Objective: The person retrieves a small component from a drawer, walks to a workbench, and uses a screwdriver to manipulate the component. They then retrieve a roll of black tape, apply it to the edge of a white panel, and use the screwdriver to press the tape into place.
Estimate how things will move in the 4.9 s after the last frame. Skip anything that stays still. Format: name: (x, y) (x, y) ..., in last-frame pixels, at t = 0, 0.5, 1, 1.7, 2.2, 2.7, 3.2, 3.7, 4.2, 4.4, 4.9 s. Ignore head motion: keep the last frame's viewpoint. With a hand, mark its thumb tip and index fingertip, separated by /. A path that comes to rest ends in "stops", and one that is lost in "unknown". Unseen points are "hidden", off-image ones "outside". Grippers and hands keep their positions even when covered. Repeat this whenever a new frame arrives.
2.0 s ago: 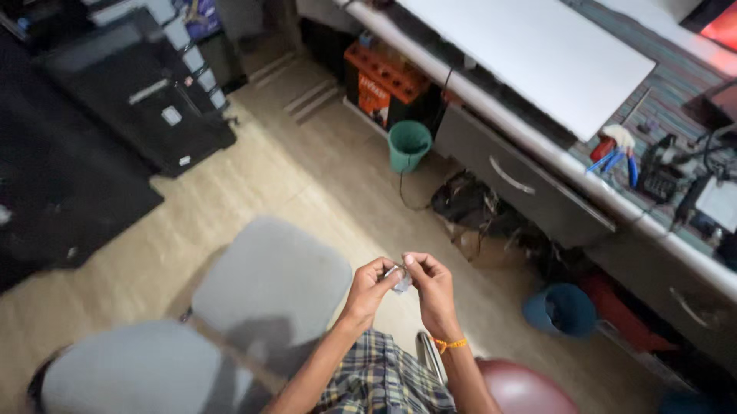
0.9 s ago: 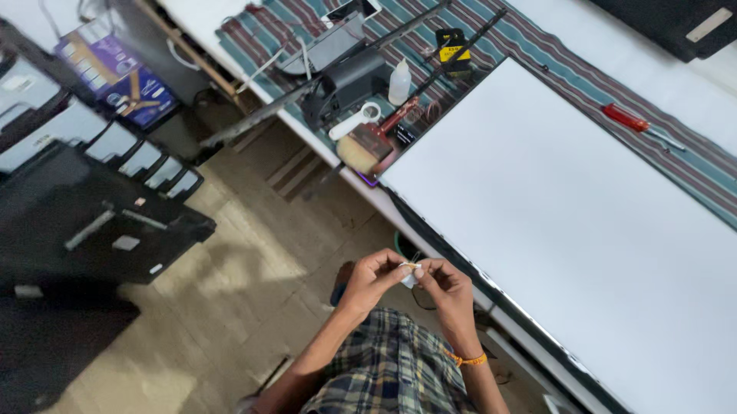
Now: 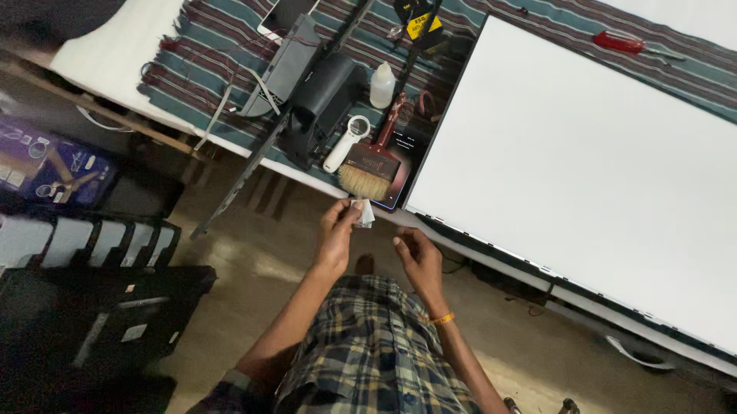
small foil blade packet: (363, 213) (321, 213) (335, 218) (304, 229) (300, 242) (310, 230) (385, 286) (489, 317) (515, 335) (518, 335) (523, 351)
thin steel scalpel blade: hidden hidden hidden hidden hidden (303, 210) (391, 262) (504, 299) (524, 313) (528, 314) (538, 333)
wide paintbrush with red handle: (371, 164) (371, 164) (335, 192) (341, 171) stops
left hand: (356, 206)/(359, 204) (311, 209)/(310, 205) (325, 208)/(325, 206) (295, 223)/(296, 222) (291, 236)/(294, 233) (301, 223)/(302, 220) (381, 276)/(384, 269) (491, 310)/(493, 303) (515, 326)/(515, 316) (519, 327)/(518, 317) (529, 343)/(525, 338)
right hand: (397, 240)/(400, 231) (349, 260)/(359, 237) (338, 260)/(346, 231) (339, 265)/(349, 246) (342, 263)/(360, 229) (343, 282)/(357, 250) (374, 325)/(380, 314) outside/(710, 413) outside (721, 413)/outside outside

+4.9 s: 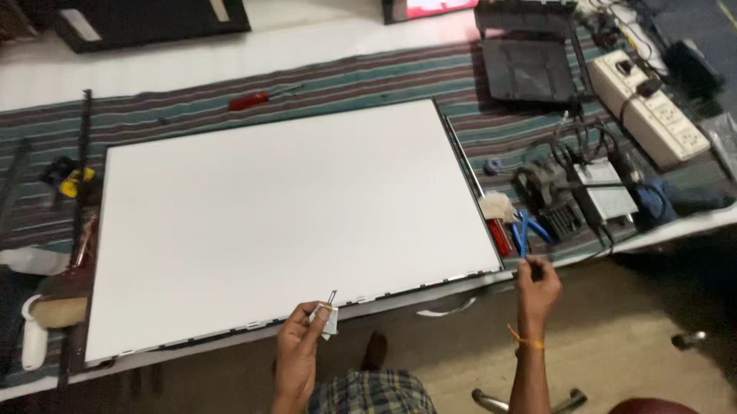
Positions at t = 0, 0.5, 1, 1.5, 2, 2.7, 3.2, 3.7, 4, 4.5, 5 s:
small foil blade packet: (327, 320) (229, 296) (136, 325) (111, 345) (94, 382) (99, 373) (106, 351) (97, 355) (86, 365) (90, 364) (114, 350)
blue scalpel handle: (524, 241) (294, 223) (137, 339) (113, 362) (65, 409) (82, 403) (85, 394) (77, 393) (70, 402) (77, 393) (79, 388)
thin steel scalpel blade: (332, 297) (237, 269) (148, 300) (138, 324) (135, 368) (136, 368) (145, 352) (136, 351) (148, 351) (151, 347) (156, 342)
left hand: (324, 310)/(327, 307) (226, 286)/(237, 281) (133, 318)/(146, 311) (116, 342)/(120, 330) (112, 378)/(117, 368) (120, 374)/(124, 362) (127, 355)/(130, 341) (116, 357)/(120, 343) (109, 365)/(112, 351) (112, 365)/(118, 351) (129, 354)/(135, 339)
right hand: (524, 258)/(526, 255) (337, 233)/(335, 229) (219, 314)/(210, 296) (209, 328)/(202, 319) (189, 363)/(190, 348) (190, 366)/(195, 351) (195, 351)/(198, 338) (193, 345)/(191, 329) stops

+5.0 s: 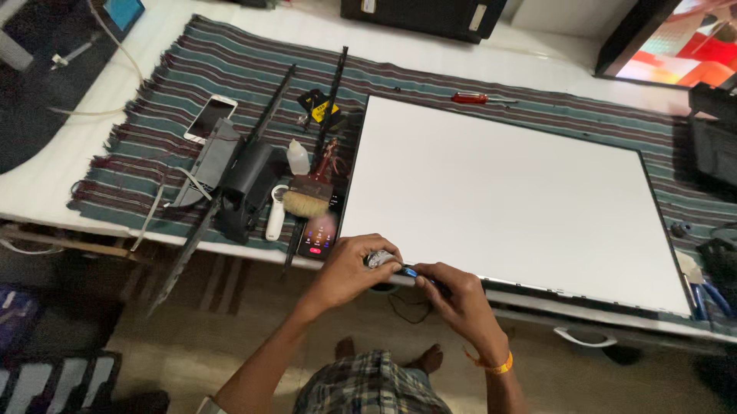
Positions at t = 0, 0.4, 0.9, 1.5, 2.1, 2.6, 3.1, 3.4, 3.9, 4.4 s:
small foil blade packet: (381, 259) (379, 234) (373, 227) (351, 243) (353, 218) (349, 212) (348, 208) (350, 209) (349, 212) (361, 224)
blue scalpel handle: (411, 273) (403, 252) (394, 249) (377, 261) (376, 243) (380, 242) (377, 241) (378, 242) (377, 245) (382, 247)
thin steel scalpel blade: (402, 267) hidden hidden hidden (368, 234) (370, 230) (367, 227) (369, 229) (370, 232) (376, 239)
left hand: (396, 267)/(396, 257) (397, 242)/(396, 230) (382, 234)/(384, 232) (361, 243)/(364, 249) (362, 222)/(367, 222) (349, 214)/(359, 213) (353, 212)/(358, 213) (354, 214)/(359, 215) (353, 216)/(360, 212) (365, 227)/(370, 226)
right hand: (419, 281)/(416, 270) (409, 259)/(402, 251) (398, 255)/(391, 248) (380, 267)/(375, 261) (380, 251)/(373, 241) stops

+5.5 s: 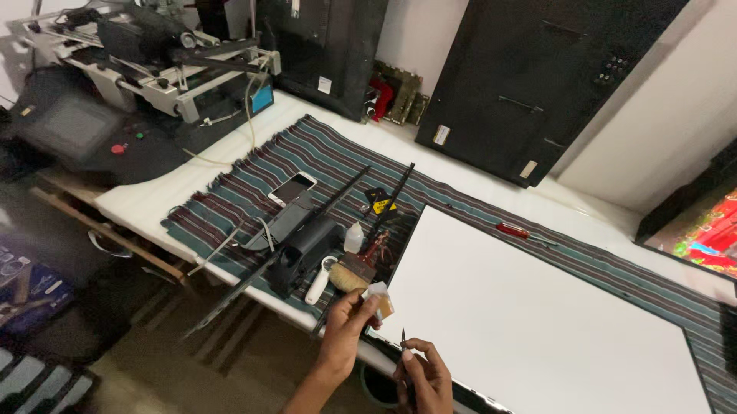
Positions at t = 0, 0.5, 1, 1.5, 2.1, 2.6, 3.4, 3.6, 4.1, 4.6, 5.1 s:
small foil blade packet: (379, 301) (313, 285) (323, 289) stops
blue scalpel handle: (408, 370) (420, 382) (393, 359) (385, 376) (396, 397) (398, 359) (397, 352) (398, 346) (402, 353) (410, 329) (411, 344)
thin steel scalpel blade: (403, 337) (419, 350) (391, 319) (379, 333) (393, 344) (397, 329) (396, 322) (397, 320) (401, 325) (415, 304) (428, 309)
left hand: (374, 298)/(382, 301) (316, 286)/(310, 285) (365, 308)/(368, 306) (380, 334)/(378, 338) (393, 346)/(389, 348) (398, 331)/(395, 331) (395, 324)/(392, 325) (396, 321)/(395, 321) (399, 326)/(400, 329) (391, 348)/(396, 351) (409, 377)/(392, 382)
right hand: (407, 352)/(404, 346) (421, 366)/(418, 359) (395, 336)/(391, 332) (402, 343)/(379, 343) (399, 362)/(393, 376) (402, 344)/(393, 354) (407, 339)/(392, 349) (405, 332)/(390, 343) (410, 338)/(395, 354) (421, 320)/(400, 325) (426, 326)/(410, 334)

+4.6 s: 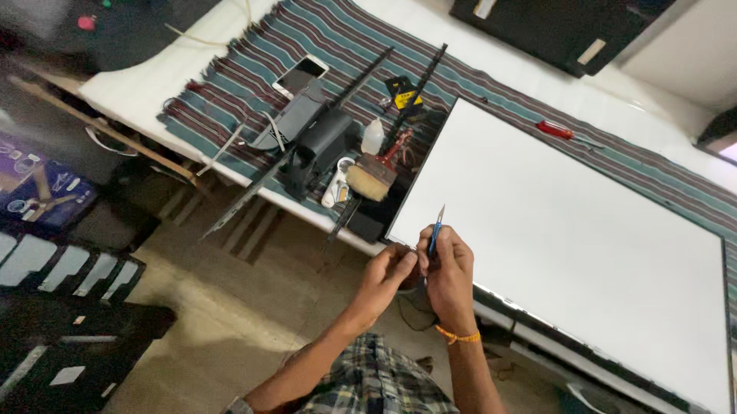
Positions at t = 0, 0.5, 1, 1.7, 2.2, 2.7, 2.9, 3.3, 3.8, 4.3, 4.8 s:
blue scalpel handle: (434, 240) (434, 254) (429, 247) (454, 280) (462, 273) (490, 311) (523, 326) outside (717, 364) (724, 371) (724, 371)
thin steel scalpel blade: (441, 214) (454, 220) (444, 226) (472, 264) (480, 260) (507, 303) (536, 315) (701, 405) hidden hidden hidden
left hand: (411, 255)/(416, 257) (428, 282)/(411, 285) (414, 261)/(419, 278) (434, 284)/(432, 310) (447, 279)/(451, 291) (464, 318)/(460, 332) (483, 330)/(488, 345) (545, 400)/(544, 393) (529, 388)/(528, 394) (507, 381)/(505, 389) outside
right hand: (447, 230)/(422, 234) (451, 237)/(432, 243) (439, 242)/(416, 245) (459, 271)/(436, 270) (466, 271)/(445, 269) (490, 309)/(467, 299) (520, 328)/(502, 312) (664, 407)/(647, 392) (706, 361)/(713, 361) outside outside

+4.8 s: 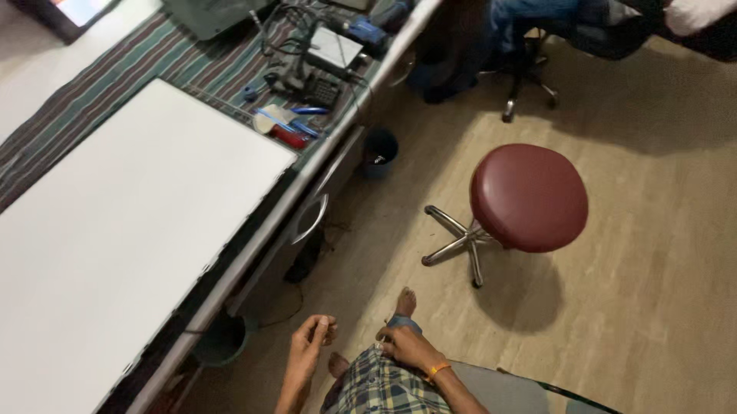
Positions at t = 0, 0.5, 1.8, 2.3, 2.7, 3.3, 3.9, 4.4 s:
left hand: (325, 315)/(335, 324) (519, 254)/(507, 256) outside outside outside outside outside outside
right hand: (382, 347)/(379, 339) (518, 296)/(515, 286) outside outside outside outside outside outside

